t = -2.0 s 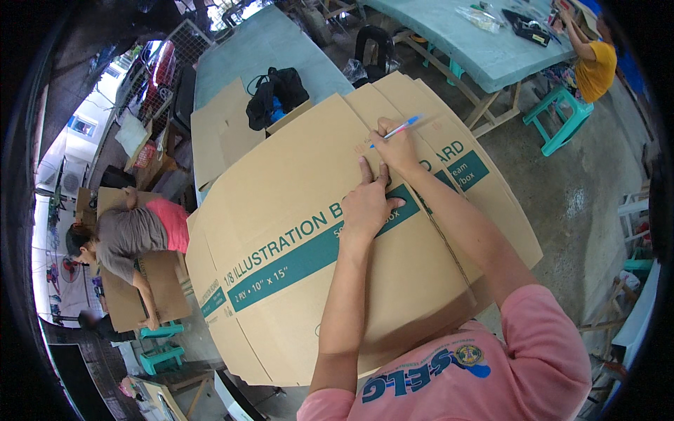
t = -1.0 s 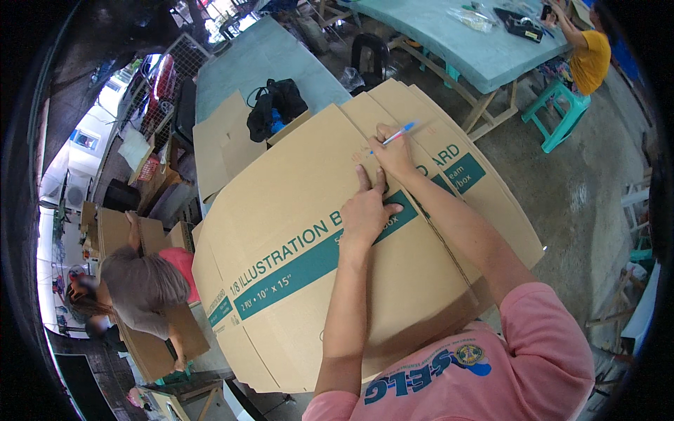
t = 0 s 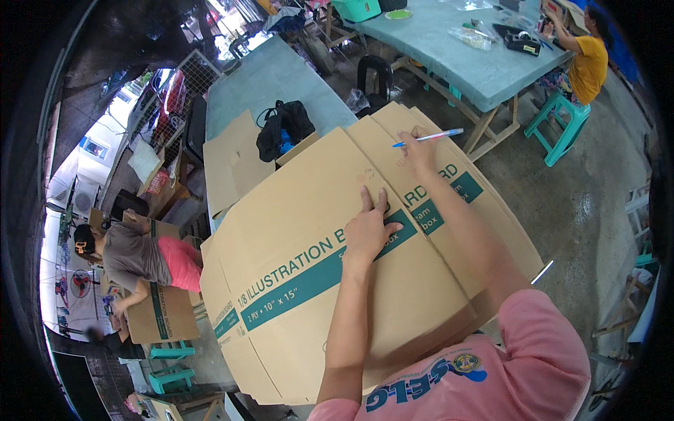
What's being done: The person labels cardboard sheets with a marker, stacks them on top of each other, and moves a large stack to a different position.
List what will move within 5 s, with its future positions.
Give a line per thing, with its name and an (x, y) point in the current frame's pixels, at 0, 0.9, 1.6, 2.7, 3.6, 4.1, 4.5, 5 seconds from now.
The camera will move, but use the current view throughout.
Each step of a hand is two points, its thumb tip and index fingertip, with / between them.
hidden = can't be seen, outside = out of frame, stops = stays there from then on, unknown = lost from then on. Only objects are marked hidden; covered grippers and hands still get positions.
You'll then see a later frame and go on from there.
blue and pink pen: (428, 138) (420, 142) (421, 142) (425, 148) (428, 146) (449, 129) stops
flattened printed cardboard box: (460, 186) (460, 186) (460, 186) (460, 186) (460, 186) (448, 193) stops
right hand: (397, 139)/(406, 147) (402, 145)/(411, 149) (404, 143)/(412, 147) (405, 151)/(417, 158) (414, 144)/(423, 149) (434, 130)/(444, 137) stops

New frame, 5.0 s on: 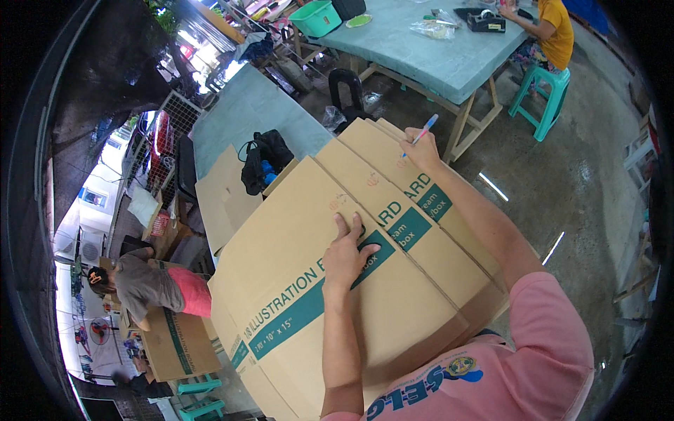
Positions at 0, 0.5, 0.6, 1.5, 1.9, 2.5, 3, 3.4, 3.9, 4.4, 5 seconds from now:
blue and pink pen: (419, 136) (421, 135) (421, 136) (425, 139) (427, 137) (488, 145) (513, 192) (498, 186) (481, 192) (476, 178) (506, 250)
flattened printed cardboard box: (310, 293) (310, 293) (310, 293) (310, 293) (310, 293) (310, 293) (310, 293) (306, 281) (274, 313) (252, 346) (198, 334)
flattened printed cardboard box: (404, 224) (404, 224) (404, 224) (404, 224) (404, 224) (404, 224) (404, 224) (426, 252) (359, 287) (299, 337) (240, 351)
flattened printed cardboard box: (430, 199) (430, 199) (430, 199) (430, 199) (430, 199) (430, 199) (425, 190) (432, 205) (364, 235) (309, 298) (248, 311)
left hand: (376, 249)/(357, 216) (375, 249)/(358, 216) (376, 248)/(358, 216) (375, 248)/(358, 216) (374, 249)/(357, 216) (440, 234)/(432, 197) (466, 210)/(462, 183) (469, 195)/(456, 180) (404, 211)/(384, 208) (339, 295)/(322, 288) (339, 277)/(335, 265)
right hand: (403, 140)/(415, 144) (405, 139)/(417, 143) (405, 140)/(417, 144) (409, 144)/(420, 148) (412, 142)/(423, 146) (472, 122)/(460, 133) (505, 172)/(483, 184) (495, 169)/(469, 186) (471, 188)/(457, 213) (464, 180)/(457, 205) (494, 252)/(468, 257)

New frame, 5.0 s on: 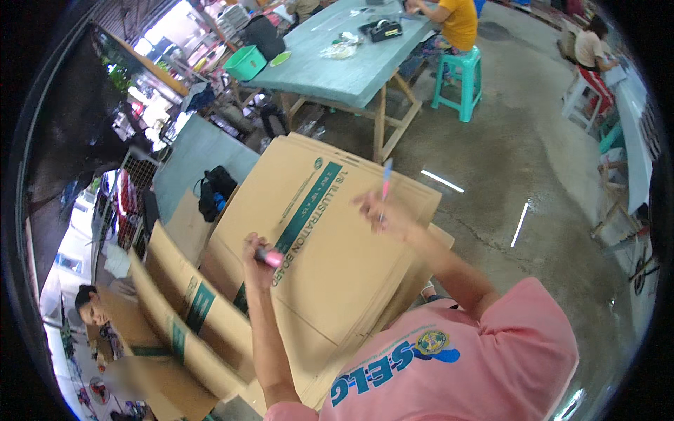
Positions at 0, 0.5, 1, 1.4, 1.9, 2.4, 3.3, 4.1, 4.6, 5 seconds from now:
blue and pink pen: (384, 189) (423, 248) (485, 249) (479, 252) (413, 292) (386, 322) (374, 306) (431, 364) (399, 412) (420, 402)
pink and grey stamp: (269, 257) (403, 275) (453, 277) (447, 282) (404, 324) (381, 355) (395, 341) hidden hidden hidden
flattened printed cardboard box: (300, 247) (300, 247) (334, 211) (337, 207) (322, 212) (305, 237) (285, 318) (307, 360) (308, 367) (308, 366)
left hand: (259, 242)/(257, 236) (415, 277)/(410, 258) (400, 293)/(384, 264) (402, 302)/(387, 273) (364, 329)/(354, 303) (258, 357)/(267, 342) outside outside/(397, 413) (407, 404)/(398, 400) (409, 400)/(401, 397)
right hand: (371, 192)/(354, 205) (391, 287)/(391, 262) (466, 245)/(451, 240) (463, 251)/(445, 253) (394, 299)/(397, 307) (364, 337)/(372, 326) (358, 335)/(373, 307) (440, 379)/(419, 365) (422, 401)/(392, 404) (431, 387)/(401, 394)

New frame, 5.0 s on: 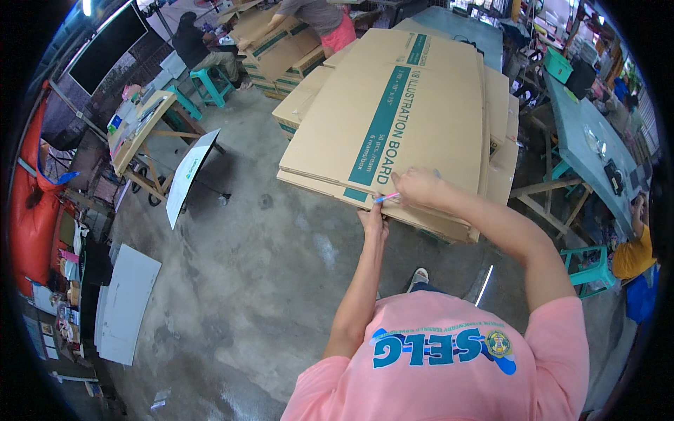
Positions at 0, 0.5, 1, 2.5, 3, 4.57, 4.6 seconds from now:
blue and pink pen: (388, 197) (469, 146) (463, 250) (533, 113) (521, 98) (576, 137) (574, 137)
pink and grey stamp: hidden hidden (458, 255) hidden (499, 91) (557, 127) (557, 126)
flattened printed cardboard box: (392, 116) (389, 115) (421, 121) (438, 90) (446, 88) stops
flattened printed cardboard box: (354, 195) (358, 194) (420, 237) (525, 146) (526, 120) stops
left hand: (379, 194)/(370, 195) (389, 206)/(370, 194) (449, 226)/(450, 229) (364, 88)/(369, 96) (471, 75)/(476, 89) (479, 99)/(476, 106) (479, 99)/(477, 106)
right hand: (409, 200)/(400, 175) (462, 170)/(473, 155) (491, 229)/(480, 228) (526, 115)/(534, 127) (507, 87)/(504, 81) (568, 132)/(562, 125) (568, 132)/(562, 126)

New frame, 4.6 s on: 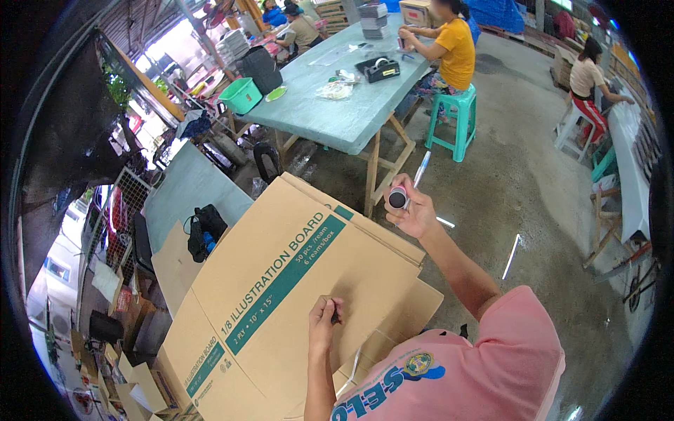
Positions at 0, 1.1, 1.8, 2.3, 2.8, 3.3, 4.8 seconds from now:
blue and pink pen: (420, 173) (290, 195) (317, 178) (336, 176) (335, 197) (327, 190) (325, 165)
pink and grey stamp: (398, 197) (299, 201) (320, 185) (318, 174) (320, 200) hidden (334, 172)
flattened printed cardboard box: (279, 295) (279, 295) (272, 299) (274, 294) (273, 293) (263, 303) (261, 314)
flattened printed cardboard box: (343, 214) (343, 214) (343, 214) (336, 211) hidden hidden (328, 238)
left hand: (331, 300)/(340, 305) (357, 239)/(352, 218) (352, 246)/(347, 228) (348, 241)/(343, 224) (348, 246)/(344, 230) (349, 238)/(343, 220) (308, 232)/(314, 225)
right hand: (410, 181)/(398, 186) (299, 199)/(295, 191) (322, 182)/(319, 176) (327, 169)/(323, 171) (324, 194)/(322, 198) (323, 195)/(323, 196) (332, 167)/(331, 161)

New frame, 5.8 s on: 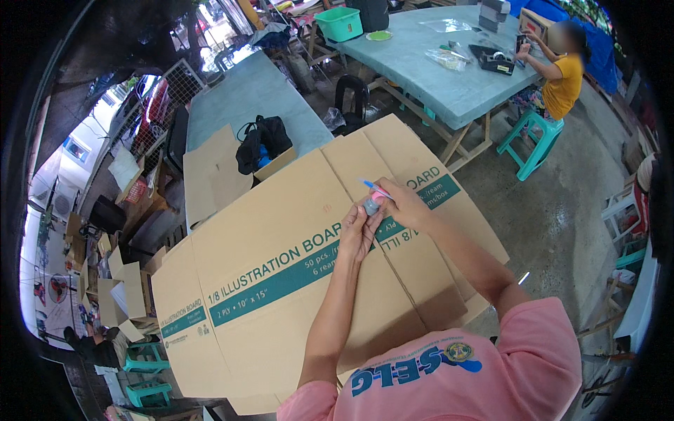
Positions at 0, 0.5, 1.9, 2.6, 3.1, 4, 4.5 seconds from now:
blue and pink pen: (377, 191) (474, 286) (517, 317) hidden hidden (36, 155) (317, 264)
pink and grey stamp: (374, 203) (350, 267) (222, 217) (445, 251) (320, 389) outside (241, 399)
flattened printed cardboard box: (274, 282) (274, 282) (252, 306) (312, 282) stops
flattened printed cardboard box: (392, 232) (393, 225) (408, 284) (408, 258) (406, 214) (162, 304) (255, 301)
left hand: (362, 206)/(374, 197) (374, 260)/(375, 234) (278, 172)/(254, 169) (470, 233)/(463, 188) (293, 368)/(288, 341) outside/(145, 415) (221, 380)/(215, 374)
right hand: (378, 201)/(376, 189) (463, 296)/(471, 288) (504, 313)/(510, 295) unknown

